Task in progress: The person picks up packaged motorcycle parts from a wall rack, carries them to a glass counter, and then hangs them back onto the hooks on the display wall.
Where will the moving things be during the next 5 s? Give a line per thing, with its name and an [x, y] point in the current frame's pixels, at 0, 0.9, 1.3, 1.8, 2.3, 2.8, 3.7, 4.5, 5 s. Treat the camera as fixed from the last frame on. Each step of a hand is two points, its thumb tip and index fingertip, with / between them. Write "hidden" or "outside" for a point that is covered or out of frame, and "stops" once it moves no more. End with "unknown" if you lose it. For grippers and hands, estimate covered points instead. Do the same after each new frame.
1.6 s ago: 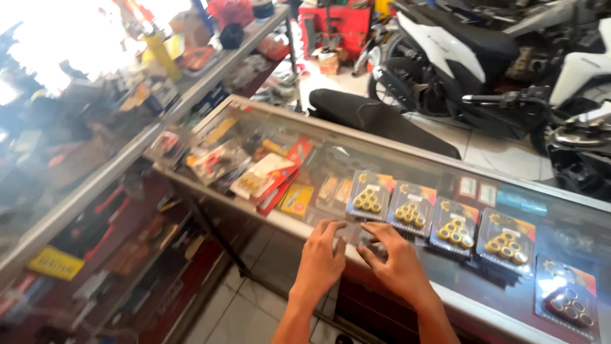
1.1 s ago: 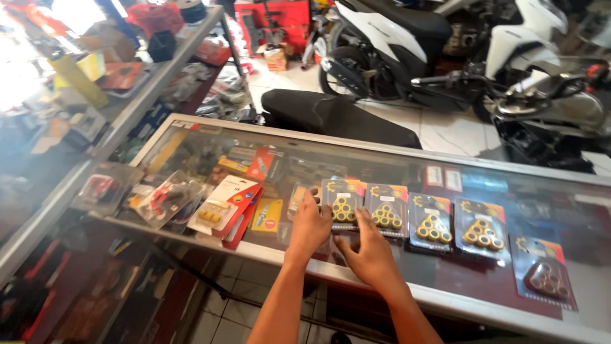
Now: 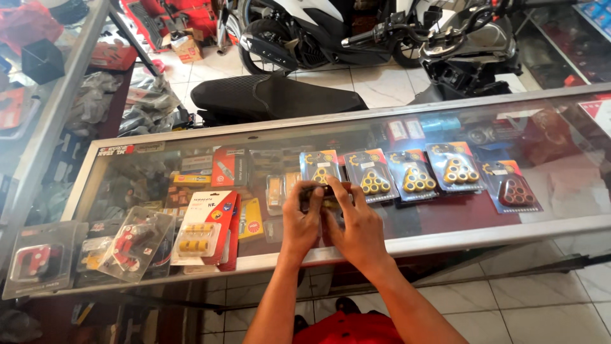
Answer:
black blister pack of yellow rollers: [320, 193] [322, 211] [329, 211] [330, 210] [337, 200] [339, 210] [512, 269] outside outside
left hand: [320, 188]/[319, 185] [321, 202]/[322, 202] [322, 206]/[317, 205] [323, 197]/[317, 196] [311, 224]/[315, 218] [310, 232]/[318, 230] [478, 276]/[482, 267] outside outside
right hand: [325, 211]/[330, 175] [334, 208]/[335, 201] [338, 207]/[337, 205] [335, 208]/[335, 202] [366, 197]/[372, 173] [366, 206]/[372, 183] [520, 274]/[518, 253] outside outside

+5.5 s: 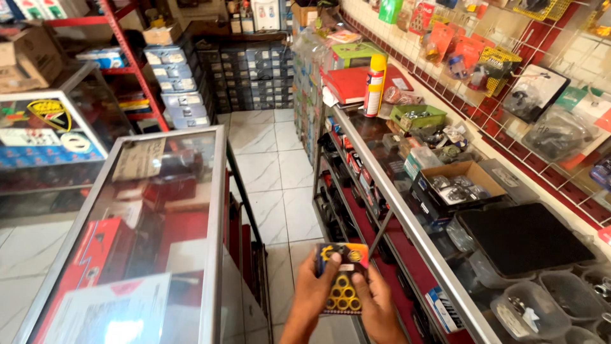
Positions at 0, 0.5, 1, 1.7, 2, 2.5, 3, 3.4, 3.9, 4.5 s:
black blister pack of yellow rollers: [343, 278] [345, 218] [352, 163] [362, 142] [347, 123] [331, 98] [339, 83] [352, 63] [365, 61] outside
left hand: [335, 255]/[340, 260] [328, 209]/[328, 230] [336, 156]/[330, 175] [348, 133]/[344, 152] [334, 115]/[329, 133] [315, 92]/[314, 107] [324, 77]/[322, 88] [340, 55]/[342, 59] [355, 46]/[350, 53] outside
right hand: [356, 276]/[349, 260] [356, 216]/[350, 207] [363, 163]/[358, 159] [373, 144]/[366, 142] [356, 125]/[351, 123] [340, 101]/[337, 100] [348, 88]/[346, 89] [358, 71]/[359, 70] [372, 74]/[378, 69] outside

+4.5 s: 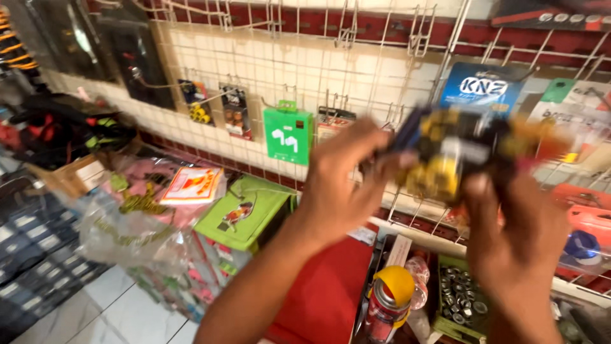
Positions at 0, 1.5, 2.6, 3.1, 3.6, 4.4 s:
black blister pack of yellow rollers: [458, 153] [407, 82] [407, 74] [412, 65] [412, 64] [406, 85]
left hand: [402, 151]/[402, 160] [403, 47]/[403, 49] [404, 42]/[398, 39] [407, 45]/[387, 21] [404, 48]/[386, 31] [363, 114]/[384, 72]
right hand: [477, 179]/[474, 185] [421, 98]/[409, 100] [416, 90]/[438, 61] [406, 108]/[400, 67] [407, 101]/[404, 79] [412, 126]/[406, 93]

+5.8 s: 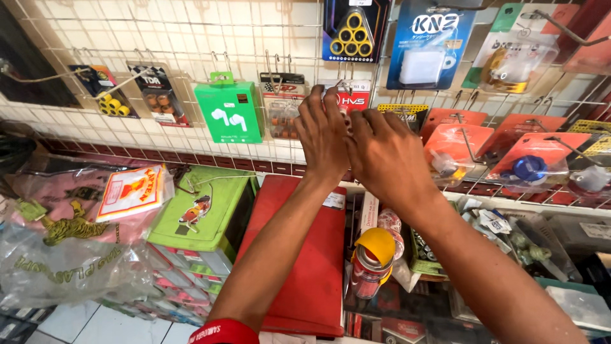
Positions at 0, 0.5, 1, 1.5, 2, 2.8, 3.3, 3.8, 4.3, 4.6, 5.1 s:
left hand: [344, 126]/[330, 88] [347, 166]/[338, 126] [334, 241]/[312, 204] outside outside unknown
right hand: [351, 141]/[354, 117] [361, 173]/[357, 133] [360, 250]/[337, 207] outside outside unknown

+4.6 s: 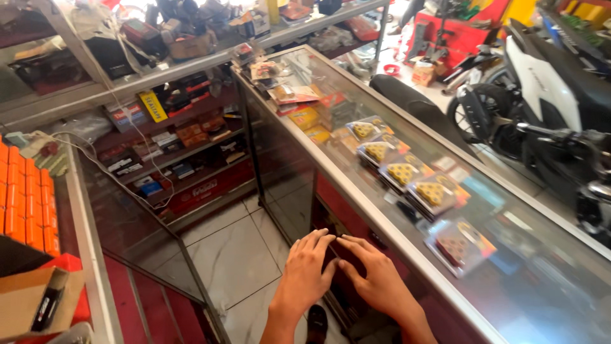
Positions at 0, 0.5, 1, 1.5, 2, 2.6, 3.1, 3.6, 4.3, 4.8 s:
black blister pack of yellow rollers: [368, 128] [368, 128] [368, 128] [368, 128] [368, 121] [357, 118] [347, 121] [344, 120] [394, 187] outside
left hand: [335, 261]/[330, 235] [327, 180]/[327, 161] [328, 149]/[333, 135] [331, 125]/[338, 114] [345, 117]/[351, 107] [350, 116]/[349, 115] [336, 105]/[342, 107] [339, 93]/[340, 104] [374, 175]/[388, 170] [442, 327]/[459, 321]
right hand: [342, 263]/[339, 240] [334, 178]/[335, 163] [332, 153]/[338, 143] [332, 135]/[344, 126] [338, 135]/[357, 123] [332, 127]/[348, 118] [333, 122]/[360, 110] [335, 124]/[353, 111] [378, 190]/[404, 189] outside

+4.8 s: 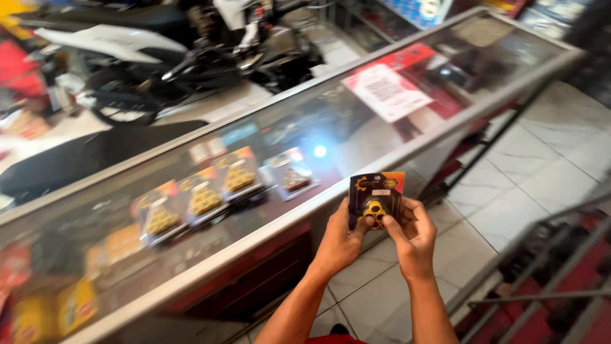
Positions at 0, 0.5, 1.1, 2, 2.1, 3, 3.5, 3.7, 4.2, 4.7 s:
black blister pack of yellow rollers: [376, 201] [467, 209] [512, 189] outside outside outside outside outside outside outside
left hand: [372, 217]/[366, 203] [478, 184]/[476, 189] [539, 160]/[528, 167] outside outside outside outside outside outside outside
right hand: [386, 216]/[392, 199] [480, 224]/[490, 213] [524, 192]/[524, 193] outside outside outside outside outside outside outside

